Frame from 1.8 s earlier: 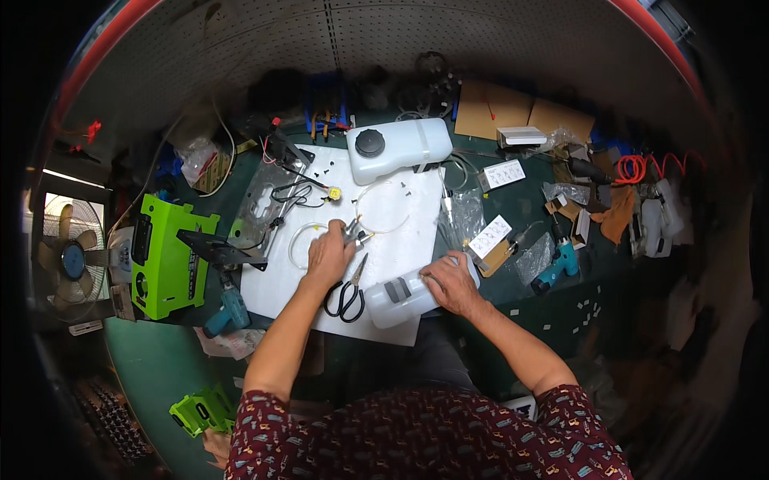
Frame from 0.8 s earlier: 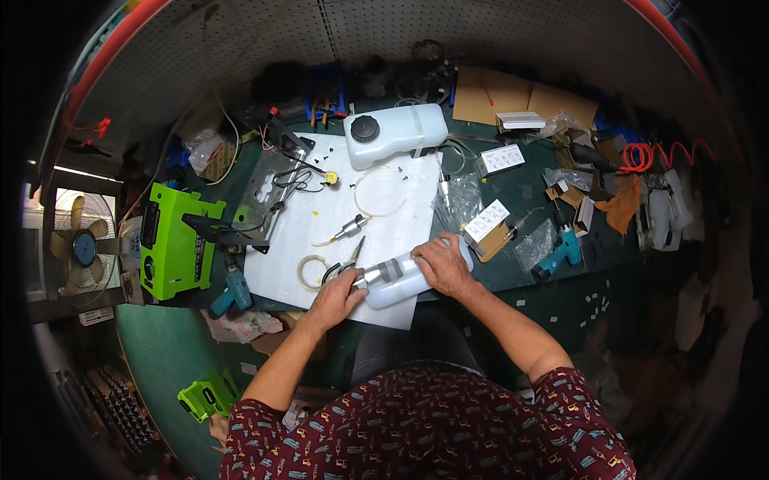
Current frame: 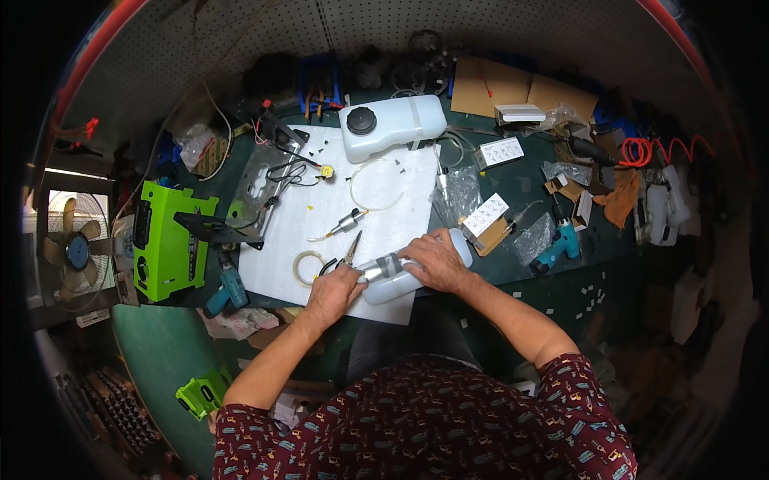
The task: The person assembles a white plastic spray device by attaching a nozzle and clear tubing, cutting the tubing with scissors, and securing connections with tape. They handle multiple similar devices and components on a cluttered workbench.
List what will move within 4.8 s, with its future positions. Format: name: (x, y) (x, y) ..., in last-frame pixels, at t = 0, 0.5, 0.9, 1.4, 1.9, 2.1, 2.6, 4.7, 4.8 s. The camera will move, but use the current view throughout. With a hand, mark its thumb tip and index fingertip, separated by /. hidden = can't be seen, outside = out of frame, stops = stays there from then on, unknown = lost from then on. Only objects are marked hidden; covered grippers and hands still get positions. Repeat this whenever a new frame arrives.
small metal pump with clear tubing: (371, 272) (373, 273) (372, 275) (375, 274) (384, 265) (386, 269) (383, 271) (398, 262) (399, 263)
left hand: (364, 287)/(357, 279) (363, 288)/(356, 286) (364, 288)/(355, 287) (370, 286)/(361, 282) (380, 279)/(371, 272) (379, 281)/(371, 275) (374, 281)/(369, 274) (411, 263)/(407, 256) (411, 263)/(407, 257)
right hand: (409, 265)/(404, 256) (407, 266)/(403, 261) (405, 274)/(402, 267) (404, 276)/(404, 266) (412, 271)/(411, 259) (417, 271)/(413, 254) (413, 272)/(409, 261) (424, 251)/(425, 251) (426, 250)/(426, 249)

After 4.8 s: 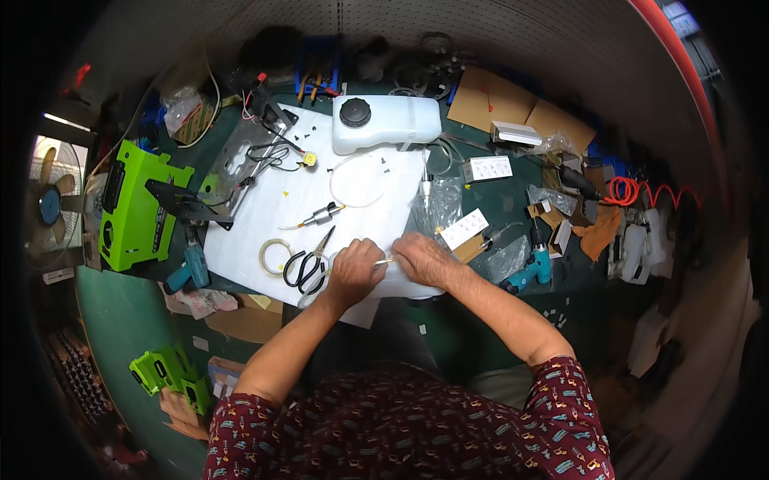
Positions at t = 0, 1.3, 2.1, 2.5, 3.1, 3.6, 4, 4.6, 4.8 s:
left hand: (381, 267)/(378, 260) (384, 266)/(380, 259) (384, 266)/(382, 260) (383, 264)/(380, 259) (382, 270)/(378, 264) (383, 269)/(379, 263) (383, 269)/(379, 263) (380, 272)/(380, 257) (364, 278)/(360, 244)
right hand: (398, 255)/(399, 255) (408, 256)/(406, 256) (400, 258)/(402, 259) (401, 261)/(402, 256) (404, 262)/(405, 262) (403, 266)/(405, 267) (403, 267)/(405, 268) (419, 234)/(415, 239) (418, 246)/(420, 233)

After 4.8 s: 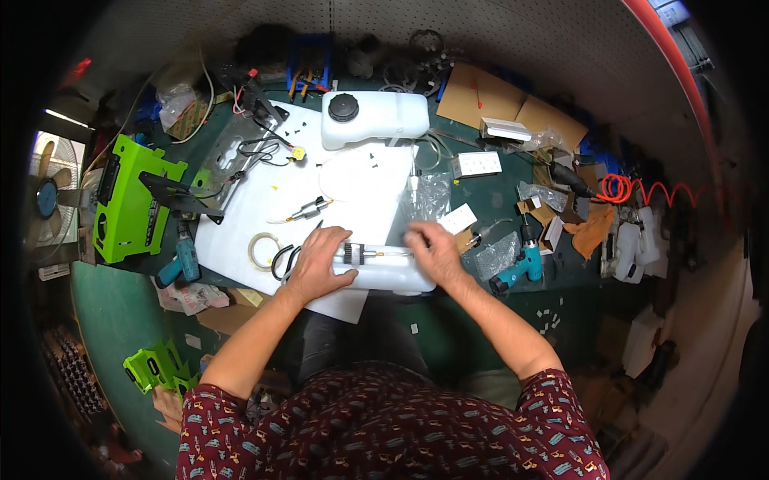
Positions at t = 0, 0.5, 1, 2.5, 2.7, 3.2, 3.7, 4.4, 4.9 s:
left hand: (351, 273)/(347, 238) (342, 284)/(325, 271) (346, 282)/(327, 268) (361, 258)/(357, 255) (360, 256)/(357, 254) (358, 252)/(354, 252) (361, 268)/(357, 257) (361, 268)/(360, 257) (365, 261)/(363, 250)
right hand: (404, 241)/(408, 228) (376, 264)/(373, 253) (374, 265)/(374, 253) (388, 262)/(392, 265) stops

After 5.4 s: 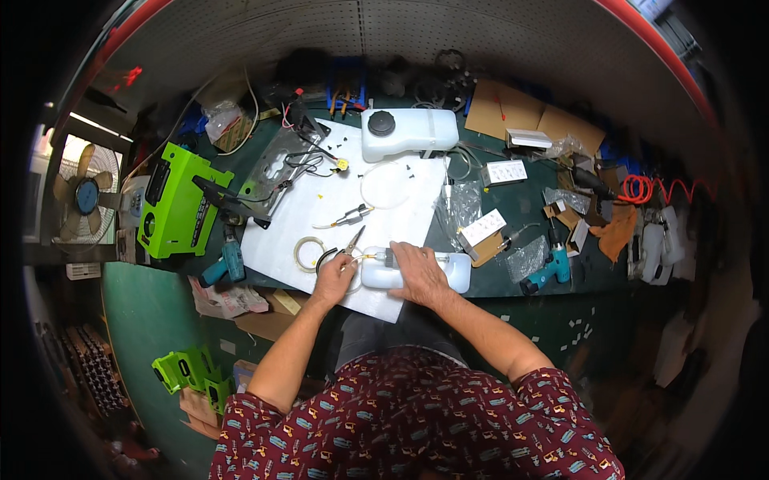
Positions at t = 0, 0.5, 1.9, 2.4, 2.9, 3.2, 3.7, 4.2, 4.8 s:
white plastic tank with black cap: (413, 270) (407, 273) (612, 273) (641, 249) (642, 243) (647, 248) stops
white plastic tank with black cap: (410, 132) (410, 132) (410, 132) (410, 132) (410, 132) (407, 130) (414, 138) (418, 242) (400, 259)
left hand: (354, 264)/(352, 261) (333, 264)/(330, 264) (418, 287)/(416, 278) (451, 323)/(445, 318) (418, 281)/(402, 264) (383, 158)/(374, 121) (386, 145)/(372, 122) (424, 277)/(408, 266) (386, 296)/(386, 290)
right hand: (395, 293)/(396, 245) (398, 292)/(399, 246) (598, 259)/(626, 261) (623, 249)/(643, 238) (633, 258)/(651, 247) (593, 315)/(605, 305) (534, 319)/(540, 310) (432, 259)/(441, 217) (415, 282)/(399, 252)

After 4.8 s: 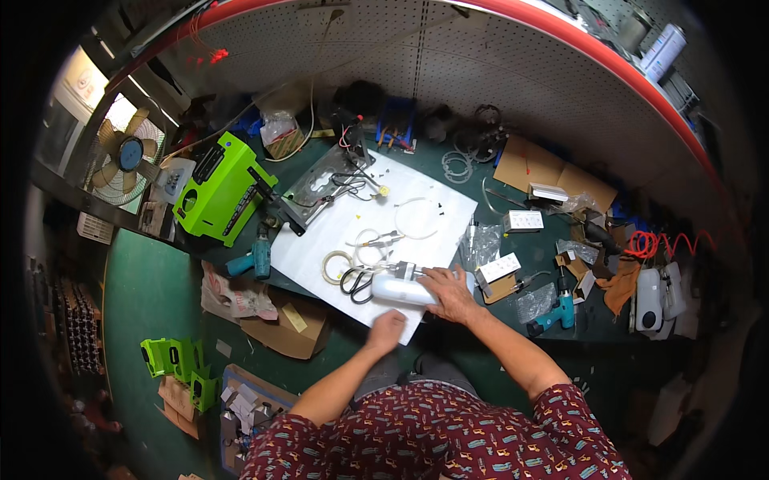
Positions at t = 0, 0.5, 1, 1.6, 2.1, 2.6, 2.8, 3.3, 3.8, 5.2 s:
black-handled scissors: (359, 282) (359, 282) (368, 281) (332, 309) (431, 308) (441, 302) (435, 305) (427, 288) (438, 295) (436, 301)
left hand: (400, 321)/(400, 316) (325, 276)/(322, 271) (363, 296)/(361, 279) (336, 333)/(332, 300) (435, 318)/(434, 312) (440, 311)/(438, 307) (430, 317)/(427, 311) (405, 302)/(402, 283) (417, 306)/(408, 294) (428, 327)/(412, 288)
right hand: (430, 309)/(420, 278) (442, 315)/(443, 281) (441, 315)/(445, 282) (450, 290)/(468, 267) (445, 285)/(454, 269) (443, 286)/(453, 269) (442, 287)/(451, 270) (438, 285)/(448, 269) (439, 283)/(448, 266) (412, 288)/(406, 295)

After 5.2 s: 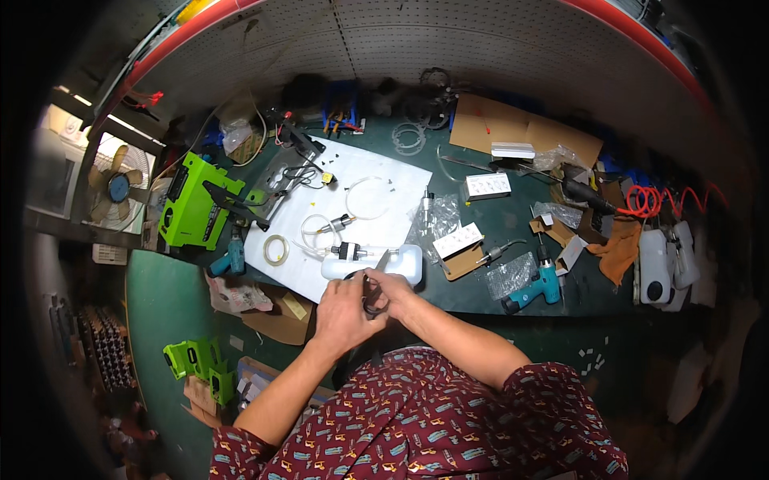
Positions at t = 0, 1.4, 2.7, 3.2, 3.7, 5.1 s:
black-handled scissors: (374, 284) (399, 297) (367, 277) (368, 267) (385, 279) (356, 284)
left hand: (371, 311)/(352, 273) (389, 305)/(399, 289) (376, 309)/(351, 272) (375, 297)/(364, 271) (392, 296)/(379, 274) (360, 304)/(347, 284)
right hand: (366, 271)/(362, 278) (404, 259)/(404, 247) (369, 269)/(379, 287) (383, 240)/(382, 232) stops

